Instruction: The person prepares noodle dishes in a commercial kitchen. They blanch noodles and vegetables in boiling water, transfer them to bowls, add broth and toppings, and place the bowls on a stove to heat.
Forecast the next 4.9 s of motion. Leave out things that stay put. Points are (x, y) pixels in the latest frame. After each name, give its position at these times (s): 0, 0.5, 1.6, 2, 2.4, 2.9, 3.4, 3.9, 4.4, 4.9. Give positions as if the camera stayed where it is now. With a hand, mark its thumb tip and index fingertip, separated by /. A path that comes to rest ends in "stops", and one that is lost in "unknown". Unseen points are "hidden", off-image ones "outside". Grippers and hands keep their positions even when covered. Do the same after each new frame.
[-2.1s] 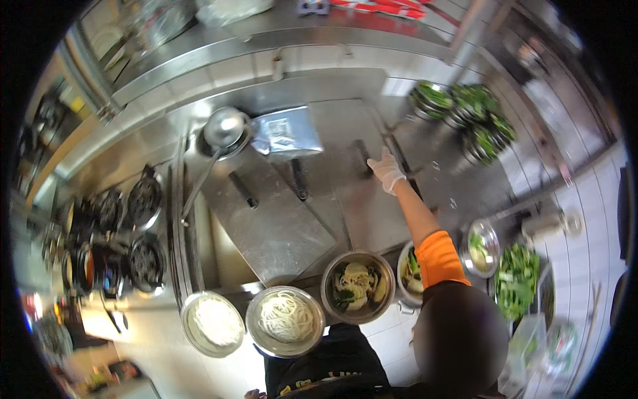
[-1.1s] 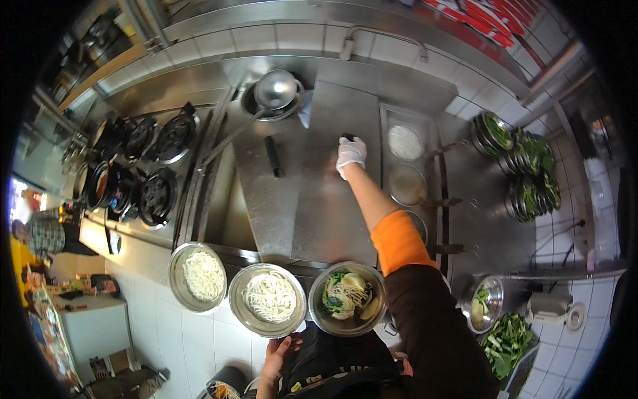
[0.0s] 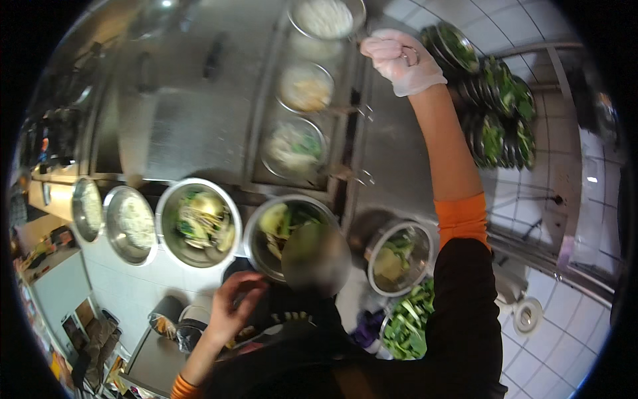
mesh noodle strainer with handle: (327, 17) hidden outside outside outside outside (307, 37) stops
steel bowl of greens and potato slices: (400, 257) (404, 258) (445, 196) stops
steel bowl: hidden hidden (400, 260) (213, 150) (267, 34) (220, 76) (125, 129) (130, 121) stops
steel bowl: (130, 225) (130, 225) (130, 225) (130, 225) (130, 225) (130, 225) (130, 225) (130, 225) (141, 225) (119, 265)
portion of white noodles: (325, 18) hidden (346, 4) (307, 1) (263, 29) (220, 80) (128, 131) (133, 124) stops
left hand: (258, 293)/(258, 279) (376, 249)/(376, 237) (411, 266)/(410, 248) (162, 143)/(151, 144) (189, 49)/(179, 52) (177, 97)/(165, 105) (108, 152)/(105, 157) (97, 182)/(102, 185) (140, 258)/(141, 257) (126, 305)/(120, 296)
right hand: (393, 30)/(397, 32) (444, 55)/(432, 57) (423, 43)/(441, 54) (392, 123)/(369, 96) (331, 151)/(353, 103) (344, 128)/(334, 96) (417, 62)/(397, 58) (467, 201)/(453, 187) (452, 199)/(445, 188) (350, 89)/(351, 95)

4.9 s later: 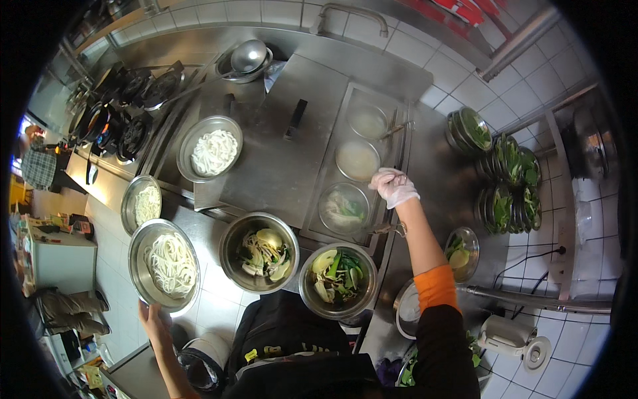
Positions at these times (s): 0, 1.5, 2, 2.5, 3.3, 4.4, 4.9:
mesh noodle strainer with handle: (358, 161) (397, 164) hidden hidden (370, 149) hidden (351, 164)
mesh noodle strainer with handle: (344, 207) (344, 207) (344, 207) (344, 207) (344, 207) (367, 172) (370, 130)
steel bowl: (164, 265) (190, 250) (289, 163) (351, 123) (159, 203) (164, 250) (183, 230)
portion of wide tan noodles: (359, 164) (394, 160) hidden hidden (368, 146) hidden hidden
left hand: (156, 304)/(151, 295) (177, 290)/(172, 276) (251, 200)/(241, 176) (332, 135)/(370, 115) (150, 243)/(146, 235) (166, 290)/(163, 288) (175, 276)/(171, 257)
right hand: (394, 166)/(394, 171) (393, 319)/(396, 299) (412, 187)/(401, 191) (458, 237)/(437, 239) (399, 204)/(388, 205) (383, 263)/(381, 246) (385, 200)/(378, 197)

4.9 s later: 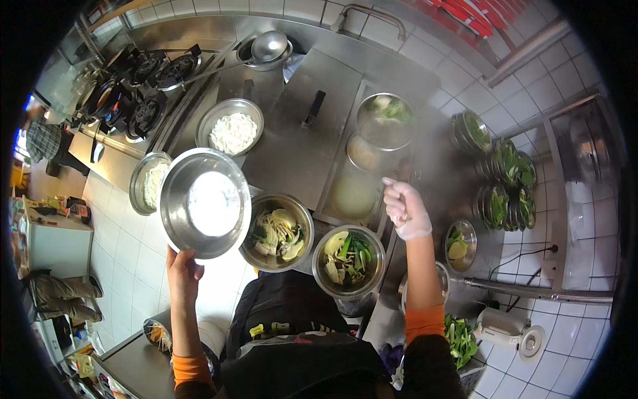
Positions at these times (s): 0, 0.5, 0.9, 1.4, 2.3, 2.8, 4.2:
mesh noodle strainer with handle: (365, 155) (365, 155) (365, 155) (365, 155) (365, 155) (365, 155) (391, 154)
mesh noodle strainer with handle: (386, 122) (403, 101) (369, 157) (385, 118) (376, 172) (354, 197) (354, 197)
steel bowl: (204, 202) (222, 195) (238, 183) (314, 117) (233, 194) (197, 220) (199, 213)
portion of wide tan noodles: hidden hidden hidden hidden hidden (367, 154) (387, 162)
left hand: (189, 251)/(185, 232) (198, 237)/(195, 216) (217, 217)/(208, 191) (296, 135)/(281, 89) (206, 228)/(200, 207) (194, 252)/(192, 246) (412, 283)/(414, 268)
right hand: (398, 186)/(390, 182) (431, 152)/(428, 149) (418, 181)/(408, 174) (397, 225)/(392, 212) (430, 220)/(409, 224) (392, 180)/(391, 177) (435, 184)/(442, 188)

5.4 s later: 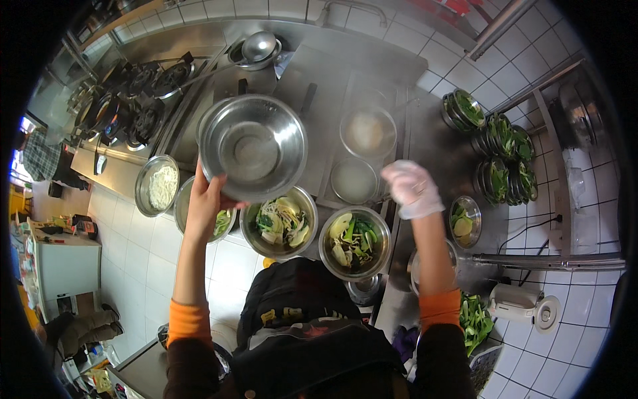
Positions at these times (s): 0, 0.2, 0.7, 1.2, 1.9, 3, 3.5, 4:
mesh noodle strainer with handle: (368, 131) (375, 117) (383, 48) (383, 69) hidden (364, 138) stops
steel bowl: (253, 147) (281, 127) (373, 102) (311, 135) (111, 192) (118, 174) stops
steel vegetable bowl: (494, 182) (494, 182) (494, 182) (494, 182) hidden (489, 185) (500, 158) (372, 118)
portion of wide tan noodles: (366, 132) (373, 128) (370, 101) (314, 138) (107, 192) hidden hidden (132, 164)
left hand: (224, 177)/(211, 150) (264, 146)/(244, 111) (349, 116)/(341, 93) (289, 166)/(274, 138) (111, 219)/(105, 213) (159, 271)/(167, 279) (146, 317)/(155, 321) (164, 361)/(176, 364)
right hand: (399, 160)/(408, 169) (420, 183)/(428, 185) (410, 175)/(415, 169) (421, 179)/(418, 168) (483, 176)/(483, 174) (497, 202)/(496, 202) (517, 179)/(513, 176) (391, 129)/(393, 129)

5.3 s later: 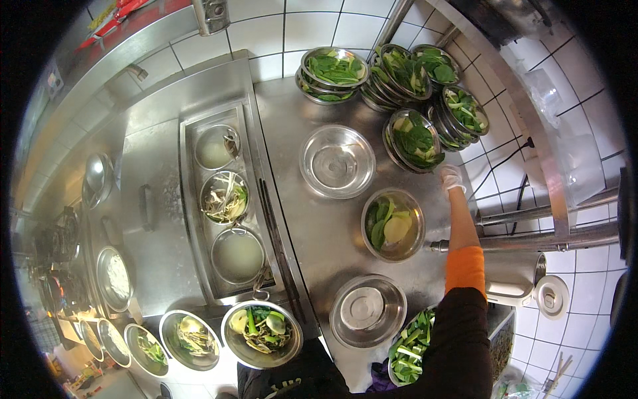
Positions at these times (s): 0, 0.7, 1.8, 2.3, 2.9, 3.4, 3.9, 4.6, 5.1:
steel vegetable bowl: (415, 141) (418, 126) (195, 132) (331, 110) (317, 227) (312, 227) stops
pale vegetable slice: hidden hidden hidden hidden (308, 200) (308, 197) (314, 190) (314, 229) (264, 153)
right hand: (433, 164)/(431, 165) (431, 154)/(427, 158) (208, 121)/(211, 120) (363, 97)/(370, 91) (345, 211)/(354, 199) (308, 195)/(308, 186) (315, 182)/(314, 179) (310, 216)/(298, 183) (317, 209)/(311, 202)

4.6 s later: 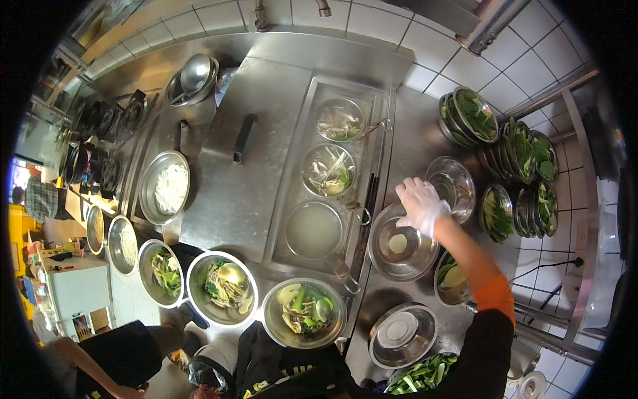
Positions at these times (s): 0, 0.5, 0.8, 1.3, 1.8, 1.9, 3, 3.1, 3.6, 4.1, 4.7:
pale vegetable slice: (398, 243) (388, 153) (379, 106) (349, 119) (349, 119) (349, 119) (349, 119) (349, 119) (349, 119) (349, 119) hidden
long dark chopsticks: (365, 234) (365, 234) (365, 234) (365, 234) (365, 234) (365, 234) (365, 234) (360, 245) (401, 189) (371, 165) hidden
left hand: (197, 386)/(204, 386) (205, 376)/(216, 379) (204, 371)/(214, 375) (202, 371)/(211, 375) (206, 374)/(211, 375) (210, 373)/(214, 375) (204, 346)/(210, 346) (201, 341)/(206, 341) (211, 355)/(215, 355) (217, 379)/(221, 380) (203, 345)/(207, 345)
right hand: (401, 230)/(404, 196) (409, 227)/(407, 218) (399, 104)/(402, 98) (462, 185)/(471, 182) (458, 150)/(457, 137) (412, 147)/(412, 125) (364, 289)/(356, 283) (366, 290)/(363, 286) (429, 202)/(418, 190) (368, 158)/(367, 158) (432, 171)/(429, 162)

